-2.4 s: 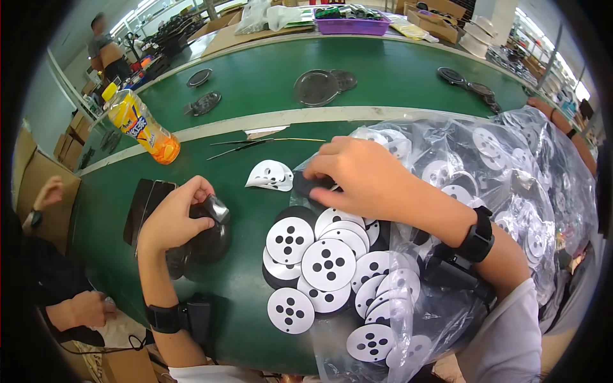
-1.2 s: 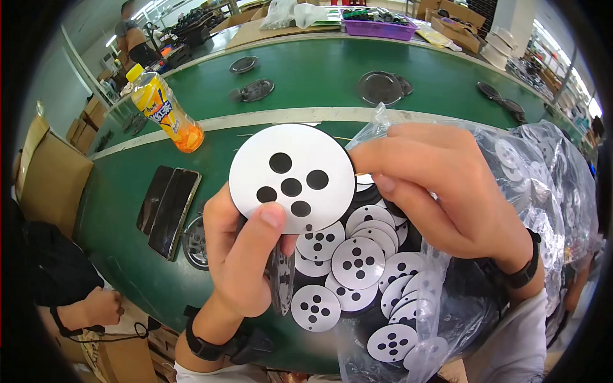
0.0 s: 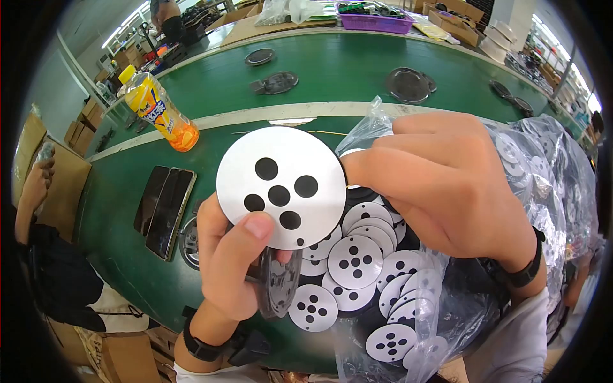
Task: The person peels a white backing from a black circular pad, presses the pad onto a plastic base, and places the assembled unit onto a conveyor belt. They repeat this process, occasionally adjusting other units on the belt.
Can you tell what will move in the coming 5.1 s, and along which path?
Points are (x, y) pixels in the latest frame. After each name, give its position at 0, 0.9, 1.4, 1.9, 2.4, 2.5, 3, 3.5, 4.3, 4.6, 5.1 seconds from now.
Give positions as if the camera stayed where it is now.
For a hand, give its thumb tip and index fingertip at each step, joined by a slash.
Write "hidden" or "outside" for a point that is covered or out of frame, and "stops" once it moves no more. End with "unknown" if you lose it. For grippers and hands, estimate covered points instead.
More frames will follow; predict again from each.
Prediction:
smoky round plastic base: (278, 282) (294, 285) (291, 287) (290, 293) (287, 293) (287, 293) (288, 294) (288, 293) (276, 268) (295, 272) (314, 284)
black circular pad: (281, 188) (285, 192) (285, 195) (283, 203) (279, 199) (279, 201) (288, 206) (289, 204) (305, 199) (313, 208) (317, 184)
white perforated backing paper: (281, 188) (284, 192) (286, 195) (282, 203) (279, 200) (279, 202) (287, 207) (289, 205) (305, 198) (313, 210) (301, 219)
thin wooden toothpick: hidden (351, 186) (373, 182) (363, 186) (360, 190) (361, 191) (364, 195) (365, 197) (374, 179) (370, 185) hidden
left hand: (255, 213)/(262, 179) (267, 218)/(283, 202) (266, 224)/(273, 200) (267, 237)/(272, 225) (263, 232)/(267, 228) (254, 229)/(257, 226) (259, 244)/(258, 200) (272, 231)/(270, 216) (298, 236)/(299, 211) (326, 237)/(332, 216) (297, 219)/(311, 206)
right hand: (386, 190)/(357, 172) (385, 204)/(372, 161) (387, 177)/(365, 181) (383, 184)/(363, 185) (381, 190)/(363, 188) (381, 188)/(366, 189) (379, 195)/(367, 194) (379, 196)/(374, 195) (365, 185)/(375, 144) (356, 192)/(371, 156) (342, 237)/(334, 220)

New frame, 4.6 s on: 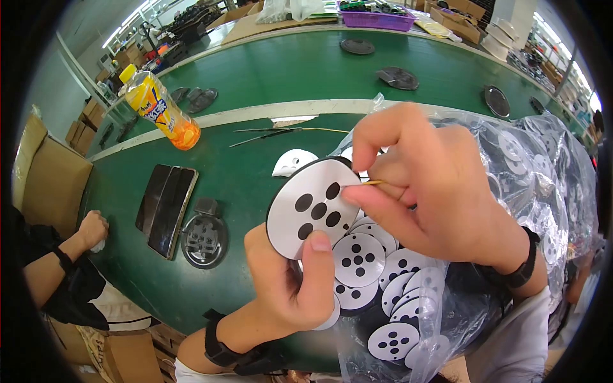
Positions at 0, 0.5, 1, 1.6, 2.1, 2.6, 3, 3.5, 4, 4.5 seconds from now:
smoky round plastic base: (296, 271) (315, 283) (239, 227) (271, 256) (307, 293) (234, 255) (193, 267) (212, 278) (244, 282) (264, 285)
black circular pad: (314, 206) (319, 181) (240, 141) (274, 151) (324, 201) (328, 204) (302, 258) (301, 265) (297, 268) (296, 262)
white perforated backing paper: (314, 208) (303, 217) (331, 195) (314, 194) stops
thin wooden toothpick: (372, 183) hidden hidden hidden hidden hidden (343, 230) (347, 240) (350, 243) hidden
left hand: (328, 235)/(333, 214) (298, 217)/(312, 204) (205, 139)/(233, 146) (219, 147)/(287, 152) (273, 187)/(341, 199) (171, 192)/(209, 181) (189, 321)/(153, 274) (219, 349)/(178, 301) (250, 355)/(195, 311) (275, 346)/(219, 314)
right hand: (358, 189)/(373, 153) (344, 235)/(336, 219) (372, 177)/(368, 166) (365, 151)/(352, 161) (347, 282)/(315, 196) (373, 267)/(338, 206) (324, 246)/(296, 242) (325, 267)/(295, 243) (323, 266)/(293, 233) (319, 284)/(294, 235)

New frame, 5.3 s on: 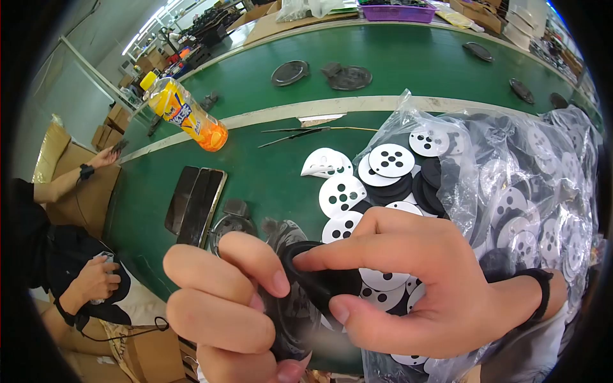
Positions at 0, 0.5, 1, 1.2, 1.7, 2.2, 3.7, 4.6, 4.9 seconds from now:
smoky round plastic base: (290, 297) (297, 299) (302, 296) (305, 296) (294, 285) (273, 281) (486, 47) stops
black circular pad: (324, 276) (328, 280) (332, 286) (334, 287) (315, 286) (278, 290) (486, 45) stops
smoky round plastic base: (233, 228) (233, 228) (233, 228) (233, 228) hidden hidden (230, 243) (297, 177) (334, 255)
black circular pad: (383, 266) (383, 266) (383, 266) (383, 266) (383, 266) (383, 266) (383, 266) (387, 262) (417, 178)
white perforated backing paper: (383, 266) (383, 266) (383, 266) (383, 266) (383, 266) (383, 266) (383, 266) (387, 262) (417, 178)
thin wooden toothpick: hidden hidden hidden hidden (374, 236) hidden hidden hidden (484, 121)
left hand: (323, 379)/(276, 353) (323, 379)/(276, 353) (349, 374)/(293, 350) (339, 371)/(291, 347) (270, 354)/(231, 308) (205, 239)/(230, 221) (234, 247)/(214, 212) (281, 184)/(291, 168) (262, 238)/(338, 223)
right hand: (344, 315)/(310, 262) (332, 317)/(312, 260) (317, 323)/(314, 257) (321, 312)/(314, 254) (337, 276)/(320, 252) (326, 291)/(337, 262) (423, 102)/(407, 114) (397, 263)/(389, 241) (443, 131)/(420, 130)

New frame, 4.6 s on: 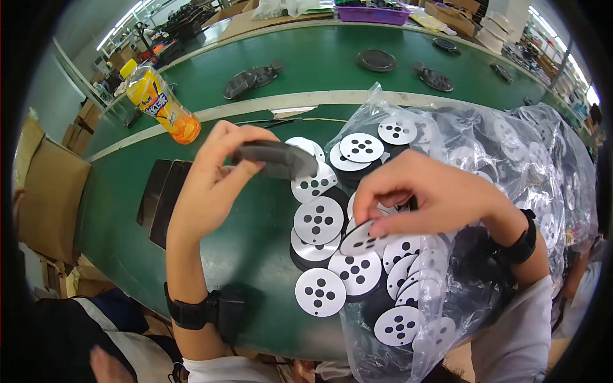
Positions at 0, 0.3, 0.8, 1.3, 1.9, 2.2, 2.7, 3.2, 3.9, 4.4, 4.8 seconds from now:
smoky round plastic base: (276, 159) (318, 225) (321, 267) (312, 277) (311, 283) (311, 282) hidden hidden hidden (245, 241) (205, 207)
black circular pad: (367, 237) (394, 147) (336, 191) (321, 201) (313, 205) (315, 203) (342, 212) (361, 212) (355, 211) (262, 155) (183, 120)
white perforated backing paper: (367, 237) (395, 147) (336, 191) (321, 200) (314, 204) (316, 202) (348, 208) (365, 232) (350, 267) (371, 253) (276, 181)
thin wooden toothpick: hidden (452, 98) (426, 147) (408, 185) (398, 204) (404, 200) (413, 194) hidden hidden (432, 270) (314, 144)
left hand: (260, 166)/(269, 150) (254, 201)/(322, 191) (309, 217)/(329, 179) (298, 233)/(304, 166) (286, 232)/(299, 185) (287, 229)/(312, 177) (337, 243)/(328, 200) (363, 253)/(362, 225) (323, 274)/(331, 218) (218, 140)/(266, 153) (144, 128)/(206, 131)
right hand: (377, 237)/(367, 217) (416, 105)/(395, 108) (407, 170)/(383, 154) (422, 196)/(411, 182) (420, 203)/(412, 191) (413, 204)/(408, 190) (393, 208)/(425, 174) (381, 245)/(408, 271) (389, 273)/(386, 277) (421, 220)/(410, 228) (307, 156)/(302, 134)

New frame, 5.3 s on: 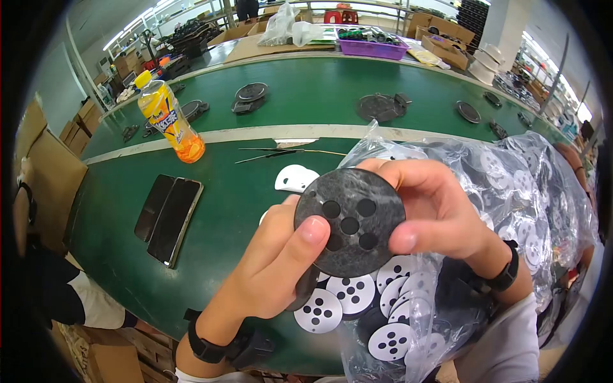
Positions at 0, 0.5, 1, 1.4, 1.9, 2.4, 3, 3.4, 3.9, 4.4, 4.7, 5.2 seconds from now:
smoky round plastic base: (304, 287) (290, 229) (269, 247) (271, 257) (280, 261) (291, 288) (302, 299) (299, 300) (297, 303) (289, 283) (312, 265) (366, 195)
black circular pad: (350, 222) (372, 221) (338, 237) (323, 237) (325, 239) (324, 262) (337, 284) (332, 289) (323, 291) (308, 280) (324, 272) (371, 202)
thin wooden toothpick: hidden hidden hidden (366, 227) (366, 232) hidden hidden hidden hidden (372, 220) (385, 219) (418, 167)
left hand: (319, 207)/(355, 214) (332, 230)/(298, 210) (221, 230)/(247, 199) (252, 294)/(244, 224) (273, 301)/(257, 227) (261, 355)/(254, 288) (292, 372)/(247, 321) (307, 368)/(236, 303) (293, 360)/(228, 291) (250, 341)/(245, 252) (216, 224)/(278, 189) (341, 208)/(323, 161)
right hand: (384, 248)/(360, 215) (387, 260)/(366, 214) (374, 251)/(335, 209) (354, 246)/(319, 220) (353, 257)/(324, 237) (355, 306)/(325, 249) (362, 302)/(333, 269) (352, 335)/(325, 275) (339, 336)/(319, 266) (344, 319)/(331, 249) (347, 248)/(350, 238) (389, 176)/(379, 174)

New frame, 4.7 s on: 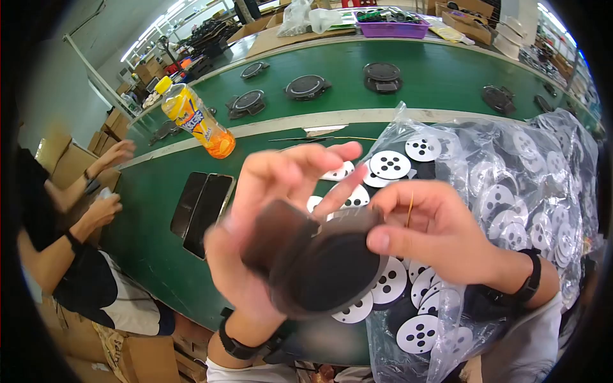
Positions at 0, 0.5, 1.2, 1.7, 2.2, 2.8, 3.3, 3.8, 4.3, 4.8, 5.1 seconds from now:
smoky round plastic base: (326, 260) (361, 185) (456, 1) hidden hidden (489, 56) stops
black circular pad: (337, 268) (366, 192) outside hidden hidden (489, 55) stops
thin wooden toothpick: (410, 209) (444, 152) hidden hidden hidden hidden hidden hidden hidden hidden hidden
stack of smoky plastic bases: (382, 77) (382, 77) (382, 77) (382, 77) (382, 77) (382, 77) (382, 77) (442, 61) (401, 15) (234, 216) (234, 216)
left hand: (227, 224)/(292, 184) (364, 198)/(346, 150) (299, 159)/(354, 167) (308, 167)/(350, 174) (331, 178)/(345, 191) (327, 172)/(334, 180) (324, 171)/(333, 176) (278, 152)/(288, 161) (273, 160)/(279, 153) (196, 183)/(191, 171) (216, 180)/(216, 170)
right hand: (371, 239)/(374, 229) (413, 163)/(404, 161) (438, 53)/(437, 76) (471, 72)/(466, 73) (463, 71)/(470, 68) (478, 65)/(488, 63) (452, 70)/(461, 80) (457, 98)/(459, 82) (437, 75)/(413, 57) (259, 169)/(275, 160) (421, 76)/(430, 73)

